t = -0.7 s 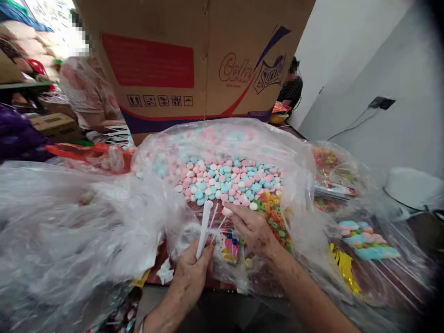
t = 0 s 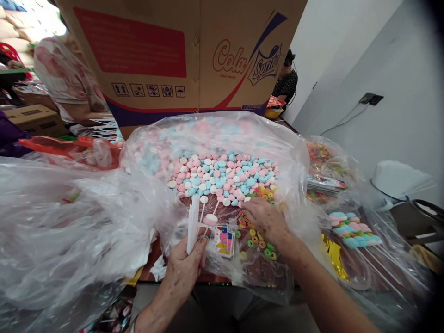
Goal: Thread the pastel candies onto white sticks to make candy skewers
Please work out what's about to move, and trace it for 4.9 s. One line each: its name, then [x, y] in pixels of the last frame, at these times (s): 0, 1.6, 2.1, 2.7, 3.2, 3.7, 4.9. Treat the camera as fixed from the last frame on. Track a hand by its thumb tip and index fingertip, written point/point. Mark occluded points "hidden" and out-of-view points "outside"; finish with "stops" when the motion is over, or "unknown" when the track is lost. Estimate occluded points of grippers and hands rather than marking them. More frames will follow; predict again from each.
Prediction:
bundle of white sticks: [193, 225] [202, 227] [212, 231] [212, 229] [199, 227] [185, 223] [197, 224]
white skewer stick: [211, 220] [218, 223] [224, 226] [223, 225] [213, 226] [205, 217] [213, 219]
pink and white marshmallow: [211, 220] [218, 223] [224, 228] [223, 227] [211, 230] [204, 221] [211, 223]
red gummy ring: hidden hidden [235, 207] [230, 211] [218, 212] [206, 213] [214, 215]
left hand: [206, 237]/[207, 231] [210, 241]/[212, 239] [214, 243]/[220, 235] [213, 242]/[220, 236] [208, 241]/[212, 241] [203, 234]/[205, 232] [208, 236]/[210, 237]
right hand: [246, 208]/[243, 210] [246, 223]/[245, 227] [236, 209]/[236, 207] [235, 214]/[230, 213] [224, 227]/[211, 222] [227, 209]/[221, 207] [226, 197]/[229, 193]

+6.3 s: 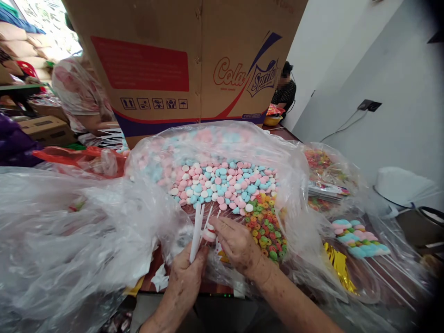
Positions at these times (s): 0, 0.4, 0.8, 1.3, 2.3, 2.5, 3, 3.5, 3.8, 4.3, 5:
bundle of white sticks: [196, 233] [198, 234] [199, 233] [203, 236] [211, 238] [211, 238] [211, 239] [198, 234] stops
white skewer stick: [211, 232] [215, 232] [215, 233] [219, 236] [222, 236] [222, 237] [222, 237] [215, 231] stops
pink and white marshmallow: [209, 236] [211, 238] [212, 238] [215, 241] [219, 244] [220, 244] [219, 244] [211, 238] stops
red gummy ring: hidden [215, 232] [216, 232] [219, 236] [223, 237] [223, 237] [222, 237] [214, 232] stops
white marshmallow: [212, 227] [219, 226] [219, 226] [222, 228] [225, 230] [226, 230] [226, 231] [217, 225] stops
yellow-green gummy ring: hidden hidden hidden [245, 219] [236, 219] [237, 219] [230, 224] [221, 218] stops
left hand: [209, 245]/[209, 240] [210, 247]/[211, 242] [210, 247]/[212, 244] [211, 250]/[216, 248] [214, 250]/[219, 245] [214, 251]/[219, 245] [213, 250]/[219, 247] [210, 246]/[212, 245] [208, 245]/[210, 243] [206, 245]/[207, 242] [208, 245]/[209, 249]
right hand: [219, 232]/[204, 219] [241, 216]/[231, 204] [246, 229]/[247, 232] [248, 223]/[239, 219] [242, 223]/[234, 218] [242, 220]/[236, 215] [238, 228]/[229, 223] [248, 206]/[242, 202] [251, 210]/[243, 208] [244, 206]/[240, 204] [241, 218]/[237, 220]

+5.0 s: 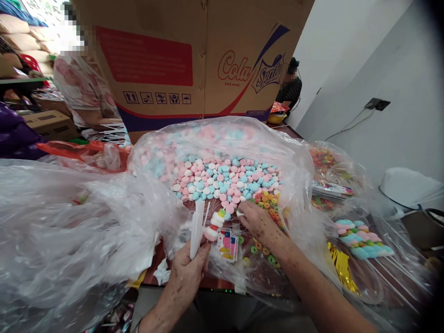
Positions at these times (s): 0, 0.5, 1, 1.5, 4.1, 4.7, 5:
bundle of white sticks: [196, 230] [197, 230] [208, 233] [214, 234] hidden [206, 234] [197, 221]
white skewer stick: [214, 228] [214, 228] [222, 232] [225, 233] [362, 238] hidden hidden
white skewer stick: hidden hidden hidden hidden hidden [226, 230] [217, 219]
pink and white marshmallow: [211, 234] [211, 235] [218, 238] [221, 240] hidden hidden hidden
red gummy ring: [214, 228] [214, 228] [222, 232] [225, 233] hidden hidden hidden
white marshmallow: [218, 220] [218, 221] [226, 224] [229, 226] hidden hidden hidden
yellow-green gummy ring: [222, 213] [222, 213] [230, 218] [234, 219] hidden hidden hidden
left hand: [210, 241]/[211, 245] [208, 243]/[211, 241] [213, 246]/[218, 241] [215, 247]/[221, 243] unknown
right hand: [243, 215]/[239, 217] [242, 213]/[241, 217] [242, 210]/[245, 210] [241, 206]/[244, 204] [366, 238]/[355, 235] [221, 233]/[220, 242] [236, 222]/[232, 222]

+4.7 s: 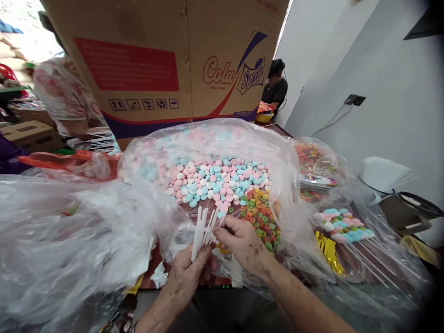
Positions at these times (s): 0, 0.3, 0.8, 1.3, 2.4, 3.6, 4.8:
bundle of white sticks: [200, 234] [190, 222] [193, 221] [195, 228] [192, 229] [205, 231] [204, 231]
white skewer stick: [219, 228] [209, 218] [212, 224] [212, 231] [212, 225] [221, 226] [216, 230]
blue and pink marshmallow: hidden hidden hidden hidden hidden [230, 205] [222, 214]
left hand: [211, 244]/[215, 263] [206, 234]/[211, 250] [209, 234]/[209, 250] [210, 239]/[208, 247] [207, 239]/[207, 245] [210, 243]/[213, 252] [210, 243]/[213, 247]
right hand: [213, 231]/[213, 240] [228, 219]/[224, 220] [238, 214]/[236, 220] [234, 209]/[230, 209] [222, 211]/[215, 211] [229, 205]/[228, 200] [230, 217]/[217, 210]

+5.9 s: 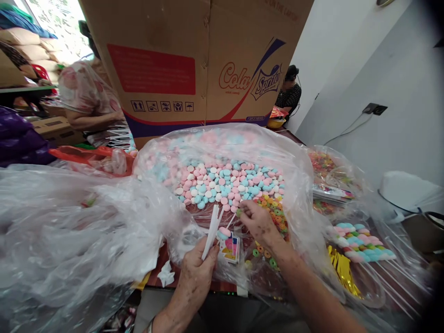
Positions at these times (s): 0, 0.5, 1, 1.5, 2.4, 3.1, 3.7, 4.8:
green gummy ring: [239, 213] [238, 214] [237, 218] [232, 220] [223, 225] stops
left hand: [217, 245]/[219, 252] [219, 246]/[223, 251] [220, 247]/[225, 245] [217, 247]/[222, 242] [215, 244]/[215, 250] stops
right hand: [241, 213]/[235, 210] [241, 216]/[236, 211] [240, 218]/[235, 216] [236, 234]/[221, 223] [242, 207]/[235, 205] [239, 210]/[232, 209] [239, 217]/[235, 219] [242, 211]/[240, 213]

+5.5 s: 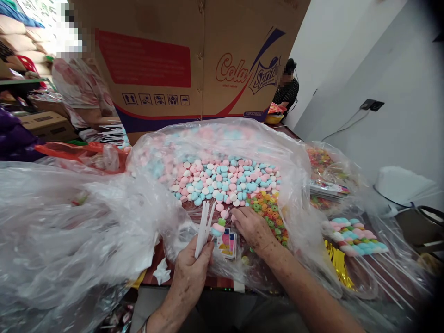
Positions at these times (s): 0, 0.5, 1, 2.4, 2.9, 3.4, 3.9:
pink marshmallow: [234, 218] [235, 219] hidden hidden [239, 213] [239, 210] [239, 208]
left hand: [211, 241]/[213, 243] [211, 242]/[213, 247] [212, 242]/[214, 248] [212, 241]/[213, 247] [214, 243]/[217, 243] [217, 244]/[221, 244] [216, 245]/[221, 249]
right hand: [236, 218]/[232, 217] [235, 219]/[229, 219] [244, 207]/[239, 207] [235, 222]/[228, 222] [238, 214]/[235, 213] [240, 209]/[237, 204] [240, 207]/[238, 201]

